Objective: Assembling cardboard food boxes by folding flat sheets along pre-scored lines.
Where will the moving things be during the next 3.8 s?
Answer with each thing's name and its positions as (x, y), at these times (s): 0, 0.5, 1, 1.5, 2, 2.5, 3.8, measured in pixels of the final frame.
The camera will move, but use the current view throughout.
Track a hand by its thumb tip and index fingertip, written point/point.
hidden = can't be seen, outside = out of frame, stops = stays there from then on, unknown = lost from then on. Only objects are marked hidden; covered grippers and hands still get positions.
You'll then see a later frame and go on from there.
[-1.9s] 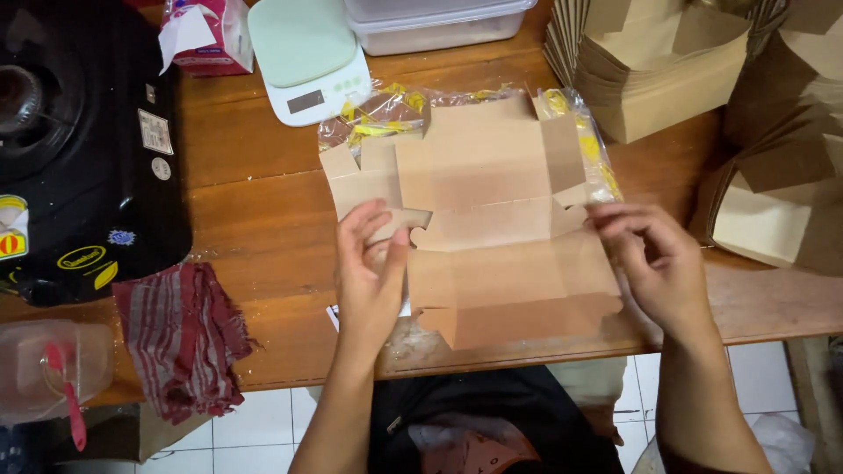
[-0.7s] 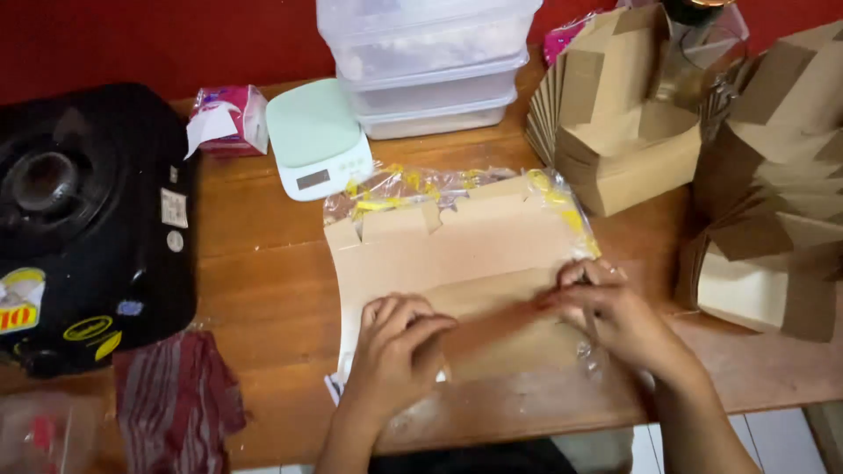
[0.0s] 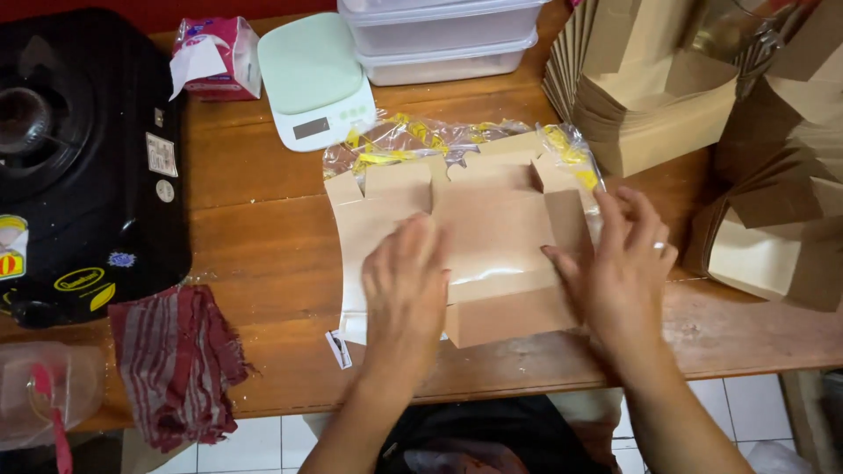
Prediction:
left hand: (444, 272)/(445, 229) (508, 309)/(494, 265) (512, 318)/(485, 273) (498, 296)/(489, 264) (506, 310)/(499, 277) (485, 274)/(472, 235) (424, 219)/(428, 217)
right hand: (549, 249)/(600, 189) (515, 308)/(523, 264) (553, 298)/(545, 259) (544, 289)/(524, 262) (511, 313)/(503, 273) (524, 243)/(533, 213) (536, 223)/(523, 218)

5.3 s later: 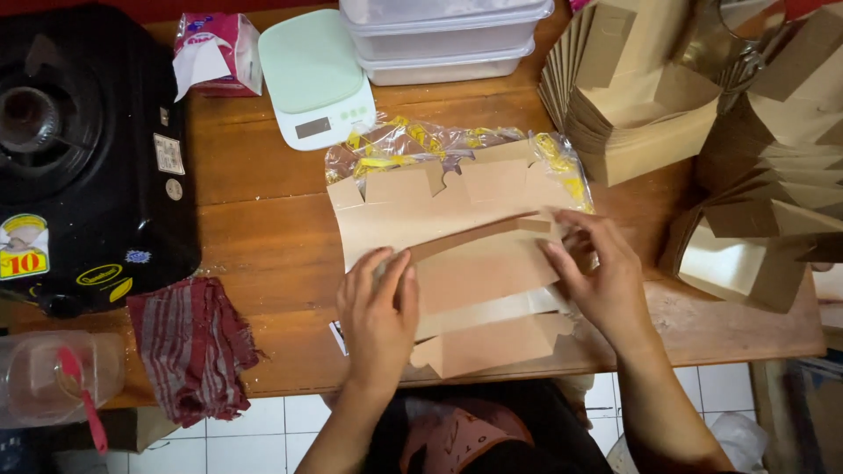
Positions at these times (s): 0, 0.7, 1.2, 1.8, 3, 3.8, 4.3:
brown cardboard food box: (485, 283) (491, 240) (496, 243) (494, 227) (474, 206) (486, 215) (504, 236)
left hand: (409, 272)/(409, 254) (478, 268)/(481, 250) (507, 251)/(512, 250) (516, 252)/(518, 249) (530, 272)/(535, 242) (405, 247)/(405, 230) (435, 252)/(431, 257)
right hand: (542, 248)/(558, 215) (591, 229)/(589, 222) (570, 241)/(566, 231) (538, 249)/(538, 240) (519, 257)/(543, 231) (534, 206)/(578, 156) (486, 299)/(517, 279)

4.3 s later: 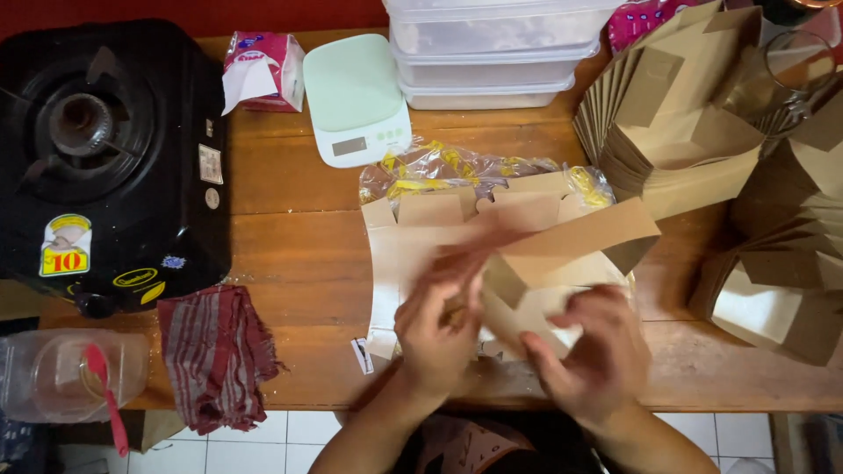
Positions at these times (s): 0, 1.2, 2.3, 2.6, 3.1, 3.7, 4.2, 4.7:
brown cardboard food box: (547, 274) (557, 266) (543, 266) (543, 262) (525, 248) (521, 250) (526, 249) (485, 276)
left hand: (475, 283)/(472, 288) (501, 303)/(498, 289) (510, 301)/(517, 274) (502, 295)/(509, 265) (477, 285)/(466, 235) (466, 281)/(448, 226) (476, 289)/(446, 235) (392, 249)/(386, 214)
right hand: (526, 335)/(558, 318) (526, 305)/(539, 295) (517, 295)/(511, 285) (500, 303)/(502, 291) (488, 283)/(483, 279) (472, 279)/(473, 277) (484, 280)/(490, 272) (522, 366)/(489, 334)

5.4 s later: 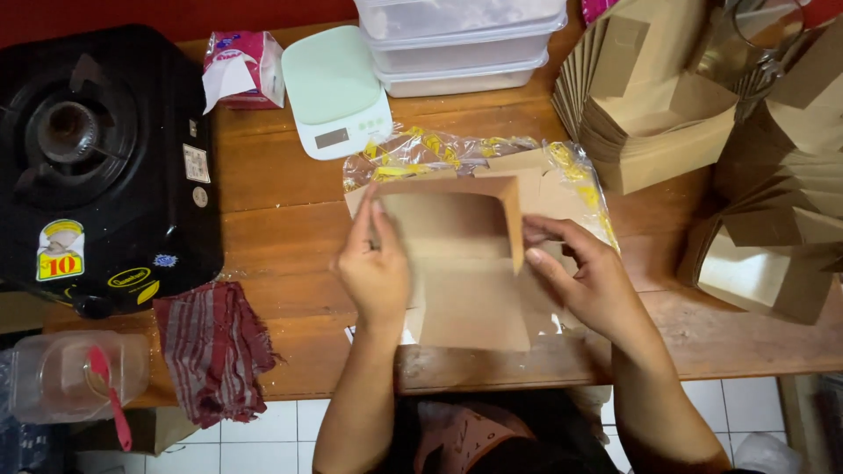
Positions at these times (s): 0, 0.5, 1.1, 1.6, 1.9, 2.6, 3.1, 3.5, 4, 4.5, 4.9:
brown cardboard food box: (461, 257) (473, 232) (481, 230) (498, 241) (490, 238) (459, 233) (466, 238) (463, 240) (413, 203) (421, 209) (436, 216)
left hand: (377, 212)/(373, 188) (494, 296)/(473, 261) (509, 306)/(517, 275) (479, 286)/(487, 288) (468, 278)/(472, 279) (455, 271)/(457, 273) (459, 276)/(462, 271) (465, 276)/(470, 246) (441, 255)/(418, 210) (465, 267)/(455, 278) (493, 271)/(497, 264)
right hand: (525, 255)/(525, 221) (521, 242)/(526, 243) (524, 263)/(530, 268) (514, 288)/(524, 278) (500, 279)/(507, 253) (490, 270)/(468, 266) (502, 282)/(479, 280) (493, 283)/(485, 271) (485, 304)/(473, 261) (505, 295)/(506, 281) (516, 269)/(535, 264)

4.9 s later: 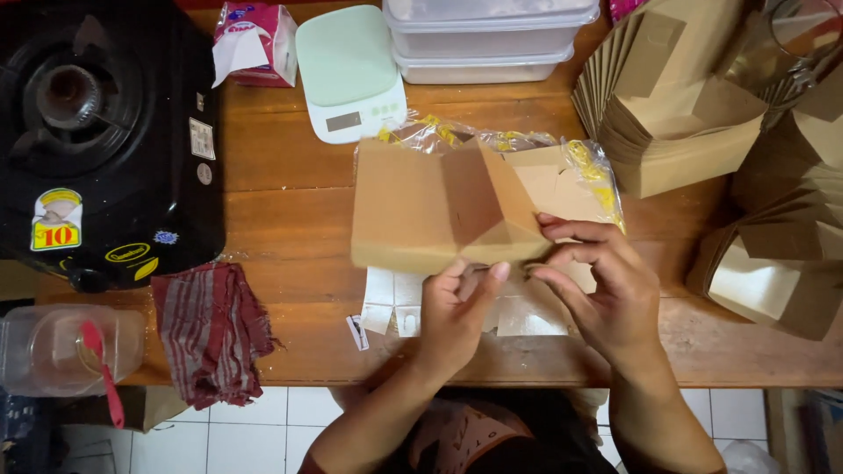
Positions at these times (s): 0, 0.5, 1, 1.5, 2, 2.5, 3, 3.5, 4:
brown cardboard food box: (450, 208) (460, 198) (460, 219) (525, 242) (545, 269) (510, 263) (516, 271) (505, 282) (513, 264)
left hand: (506, 269)/(509, 262) (513, 263)/(517, 247) (508, 280)/(515, 263) (511, 288)/(517, 277) (506, 288)/(522, 249) (487, 224)/(513, 242) (482, 243)/(496, 238) (457, 257)/(459, 267) (504, 250)/(498, 245)
right hand: (530, 268)/(550, 264) (528, 252)/(550, 252) (537, 254)/(539, 245) (606, 251)/(581, 221) (542, 267)/(561, 232) (552, 291)/(519, 268) (571, 322)/(531, 277) (556, 331)/(528, 267) (554, 265)/(570, 266)

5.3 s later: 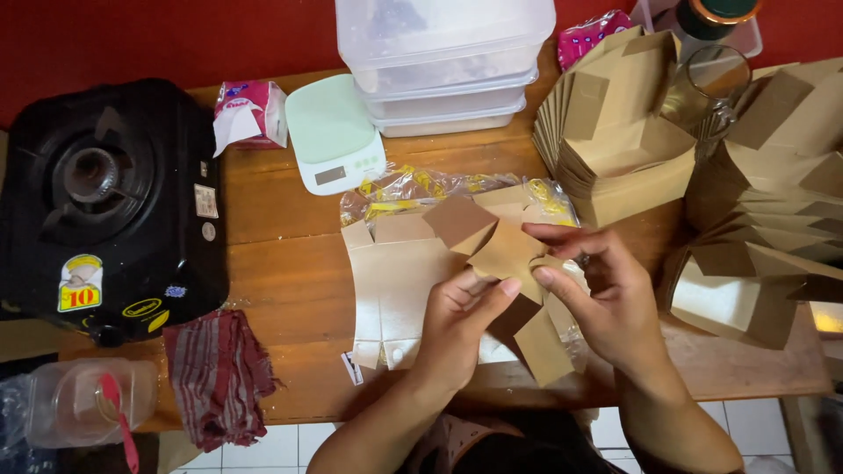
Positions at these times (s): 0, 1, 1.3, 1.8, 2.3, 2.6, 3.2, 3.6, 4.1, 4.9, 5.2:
brown cardboard food box: (507, 274) (443, 281) (449, 265) (442, 267) (437, 255) (433, 256) (452, 257) (460, 273) (441, 288) (464, 302) (472, 297)
left hand: (515, 283)/(523, 268) (513, 317)/(531, 305) (493, 311)/(501, 301) (482, 299)/(475, 287) (478, 289)/(470, 290) (473, 286)/(473, 277) (469, 297)/(485, 274) (486, 332)/(494, 314) (387, 328)/(403, 337) (421, 253)/(395, 250) (419, 250)/(406, 240)
right hand: (541, 274)/(560, 263) (528, 278)/(545, 253) (543, 259)/(533, 259) (522, 290)/(528, 248) (499, 274)/(512, 235) (498, 278)/(507, 240) (507, 292)/(513, 269) (508, 310)/(523, 307) (522, 276)/(519, 248) (497, 262)/(516, 261) (508, 239)/(526, 254)

